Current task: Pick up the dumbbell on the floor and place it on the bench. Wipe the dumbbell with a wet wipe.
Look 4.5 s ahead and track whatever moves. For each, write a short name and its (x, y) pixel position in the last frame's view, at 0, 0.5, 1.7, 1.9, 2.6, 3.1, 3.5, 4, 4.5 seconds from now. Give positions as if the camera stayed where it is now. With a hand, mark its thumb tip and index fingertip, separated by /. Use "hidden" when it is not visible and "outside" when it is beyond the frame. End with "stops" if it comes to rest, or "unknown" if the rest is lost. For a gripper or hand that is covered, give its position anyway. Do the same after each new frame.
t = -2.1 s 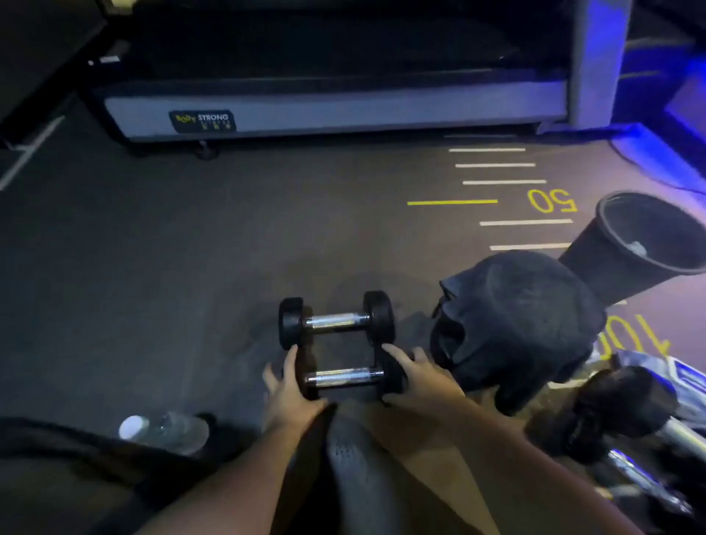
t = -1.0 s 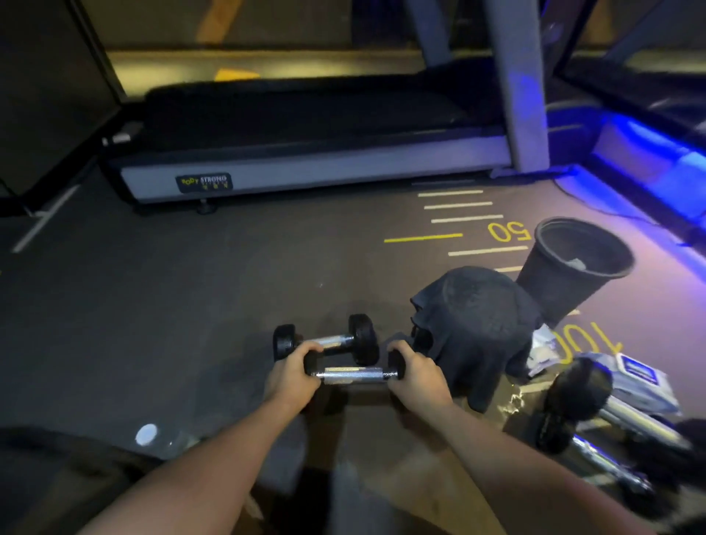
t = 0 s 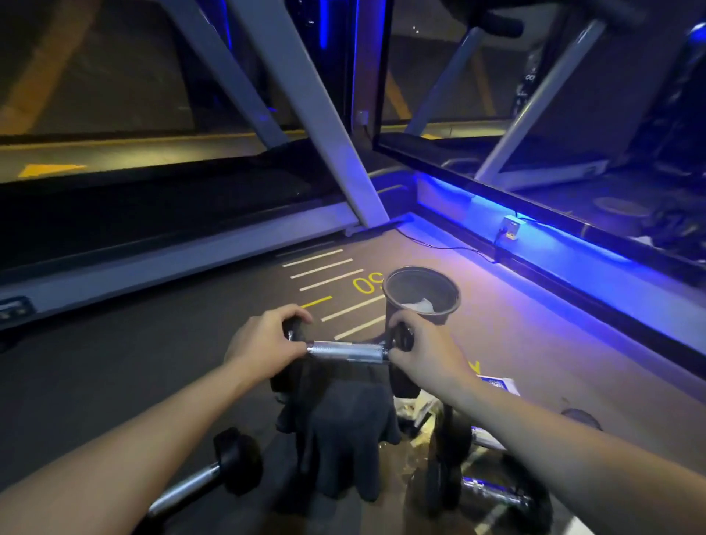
black faceted dumbbell with chrome handle: (346, 352) (352, 348) (332, 354) (333, 354) (336, 351) (334, 354) stops
white wet wipe: (417, 406) (417, 406) (417, 406) (417, 406) (417, 406) (417, 406) (406, 371) (418, 347) (366, 320)
left hand: (305, 349)/(310, 321) (316, 345)/(320, 313) (287, 380)/(292, 318) (284, 390)/(293, 320) (283, 376)/(294, 316) (276, 384)/(289, 320) (282, 381)/(291, 318) (284, 381)/(289, 317) (272, 381)/(285, 318)
right hand: (394, 353)/(394, 330) (394, 355)/(392, 328) (383, 380)/(379, 318) (383, 387)/(377, 322) (413, 342)/(407, 316) (401, 381)/(393, 364) (406, 389)/(397, 377) (428, 362)/(416, 345) (392, 323)/(365, 294)

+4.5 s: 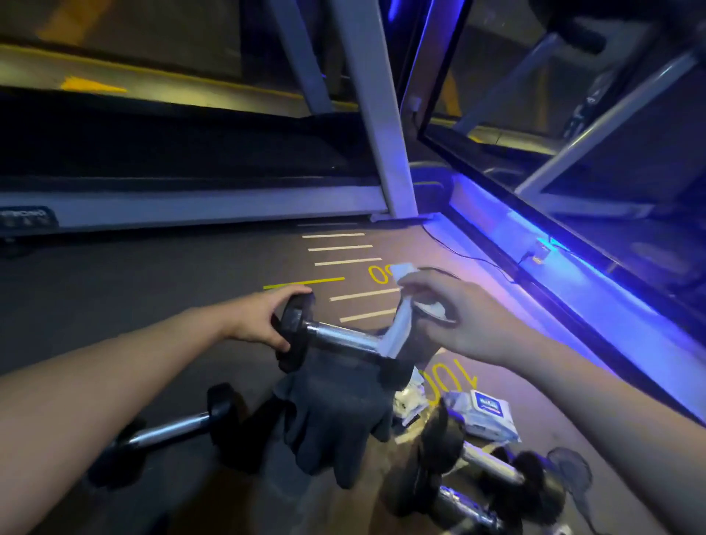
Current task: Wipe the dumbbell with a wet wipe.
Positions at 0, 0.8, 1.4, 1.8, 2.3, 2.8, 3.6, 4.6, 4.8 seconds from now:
white wet wipe: (399, 314) (313, 338) (308, 329) (308, 334) (306, 336) (307, 342) (310, 339) (336, 345) (344, 345)
left hand: (283, 349)/(307, 291) (289, 349)/(309, 289) (288, 347)/(307, 289) (287, 350)/(305, 292) (286, 354)/(304, 292) (287, 358)/(302, 295) (297, 370)/(316, 299) stops
right hand: (424, 323)/(402, 287) (318, 343)/(329, 313) (311, 344)/(320, 339) (314, 341)/(321, 324) (312, 342)/(320, 324) (312, 351)/(310, 349) (324, 358)/(322, 352) (346, 368)/(347, 356) (352, 368)/(355, 353)

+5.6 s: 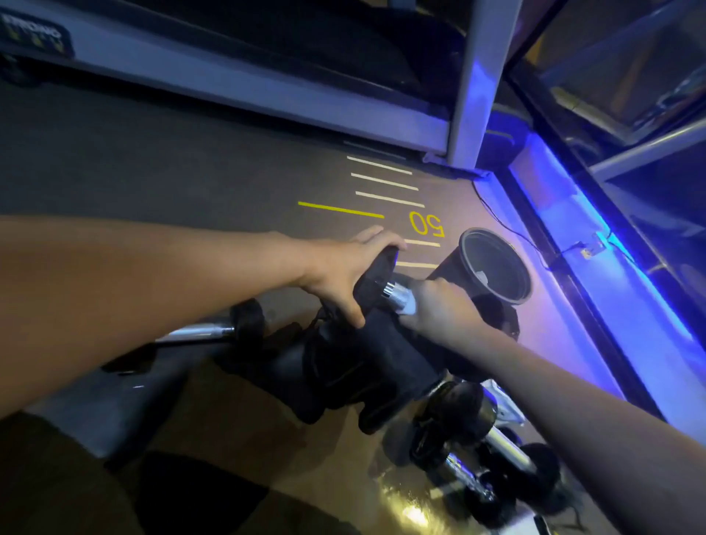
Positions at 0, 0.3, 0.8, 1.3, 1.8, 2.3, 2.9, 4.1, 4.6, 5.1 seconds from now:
black faceted dumbbell with chrome handle: (430, 309) (425, 306) (424, 307) (430, 311) (440, 304) (464, 282) (477, 290) (488, 302) (489, 303) (480, 291)
white wet wipe: (405, 301) (391, 293) (419, 307) (448, 322) (455, 315) (450, 305) (440, 299) (437, 302) (436, 315) (442, 307)
left hand: (362, 326)/(402, 247) (362, 322)/(397, 243) (366, 322)/(401, 244) (360, 330)/(380, 240) (383, 324)/(391, 220) (488, 282)/(485, 200) (509, 279)/(535, 199) (550, 310)/(581, 238) (544, 306)/(581, 235) (524, 281)/(562, 217)
right hand: (398, 311)/(404, 291) (382, 306)/(386, 292) (412, 325)/(420, 304) (440, 335)/(452, 309) (446, 327)/(461, 313) (430, 312)/(436, 295) (423, 314)/(435, 280) (427, 299)/(448, 305) (424, 315)/(443, 305) (426, 307)/(449, 305)

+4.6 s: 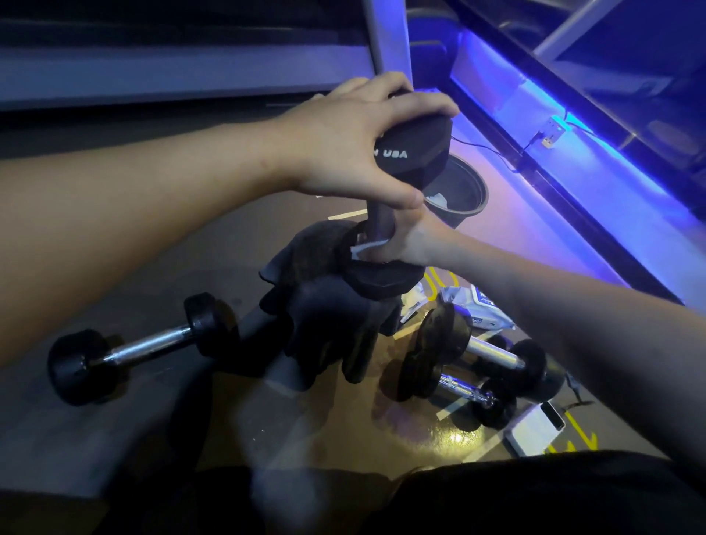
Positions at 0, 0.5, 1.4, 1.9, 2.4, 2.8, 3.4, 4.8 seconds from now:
black faceted dumbbell with chrome handle: (381, 215) (371, 206) (354, 197) (345, 190) (328, 185) (313, 188) (327, 196) (261, 232)
white wet wipe: (368, 248) (367, 239) (355, 235) (349, 223) (332, 226) (337, 223) (422, 176) hidden
left hand: (426, 198)/(455, 108) (401, 179)/(431, 94) (357, 166)/(382, 75) (349, 164)/(369, 73) (319, 171)/(341, 73) (291, 176)/(310, 84) (292, 173)/(310, 83) (196, 241)/(203, 215)
right hand: (352, 252)/(377, 237) (352, 244)/(372, 234) (350, 238)/(369, 227) (332, 222)/(352, 212) (299, 201)/(315, 184) (327, 226)/(319, 177) (449, 180)/(436, 152) (305, 215)/(296, 176)

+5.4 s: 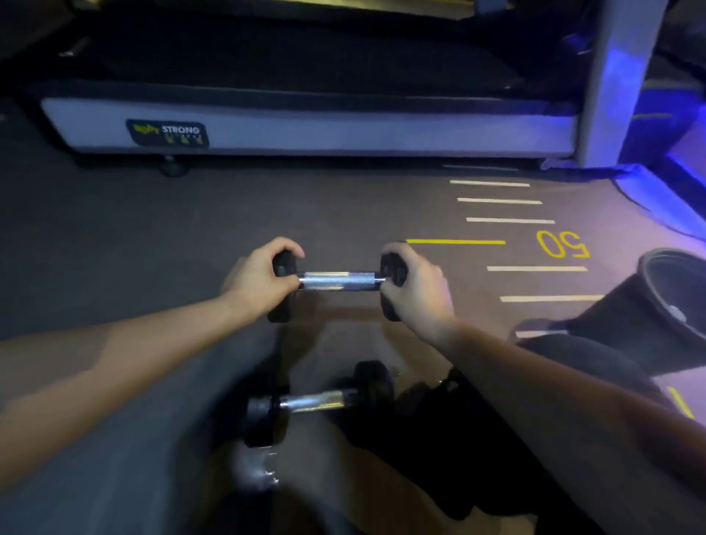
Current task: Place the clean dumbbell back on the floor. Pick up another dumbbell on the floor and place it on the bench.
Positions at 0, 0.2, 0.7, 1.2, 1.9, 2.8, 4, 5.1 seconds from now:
black faceted dumbbell with chrome handle: (339, 281) (313, 305) (309, 321) (319, 324) stops
black round dumbbell with chrome handle: (319, 402) (319, 402) (319, 402) (317, 402) (317, 395) (552, 275) (670, 383) (661, 397)
left hand: (295, 282)/(301, 258) (277, 307)/(282, 286) (289, 343)/(262, 291) (291, 429)/(271, 363) (283, 413)/(261, 366) (508, 293)/(455, 173) (616, 379)/(594, 272) (555, 418)/(611, 296)
right hand: (389, 286)/(384, 256) (357, 311)/(352, 288) (352, 326)/(363, 300) (362, 416)/(377, 371) (348, 400)/(377, 367) (664, 305)/outside outside outside/(699, 386)

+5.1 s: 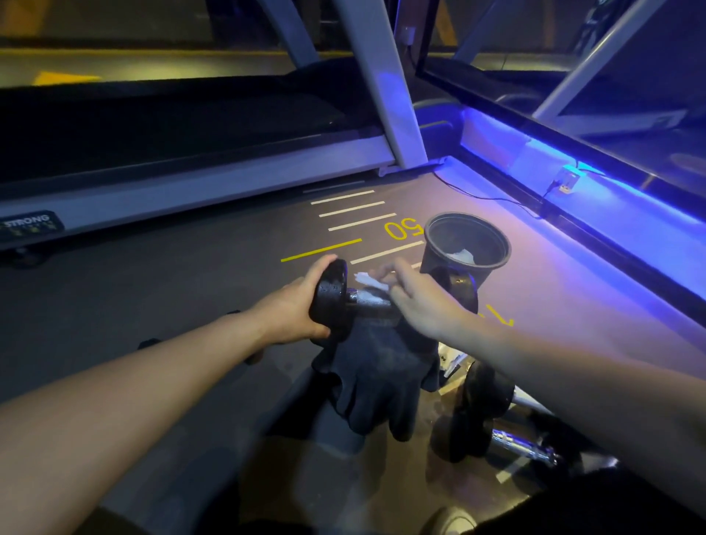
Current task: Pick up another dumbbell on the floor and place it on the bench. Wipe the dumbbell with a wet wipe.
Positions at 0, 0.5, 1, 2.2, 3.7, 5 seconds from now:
white wet wipe: (371, 281) (366, 291) (361, 305) (356, 299) stops
right hand: (393, 289)/(376, 284) (362, 304)/(359, 275) (360, 304)/(355, 279) (349, 308)/(360, 289) (361, 314)/(365, 314) (362, 308)/(367, 290)

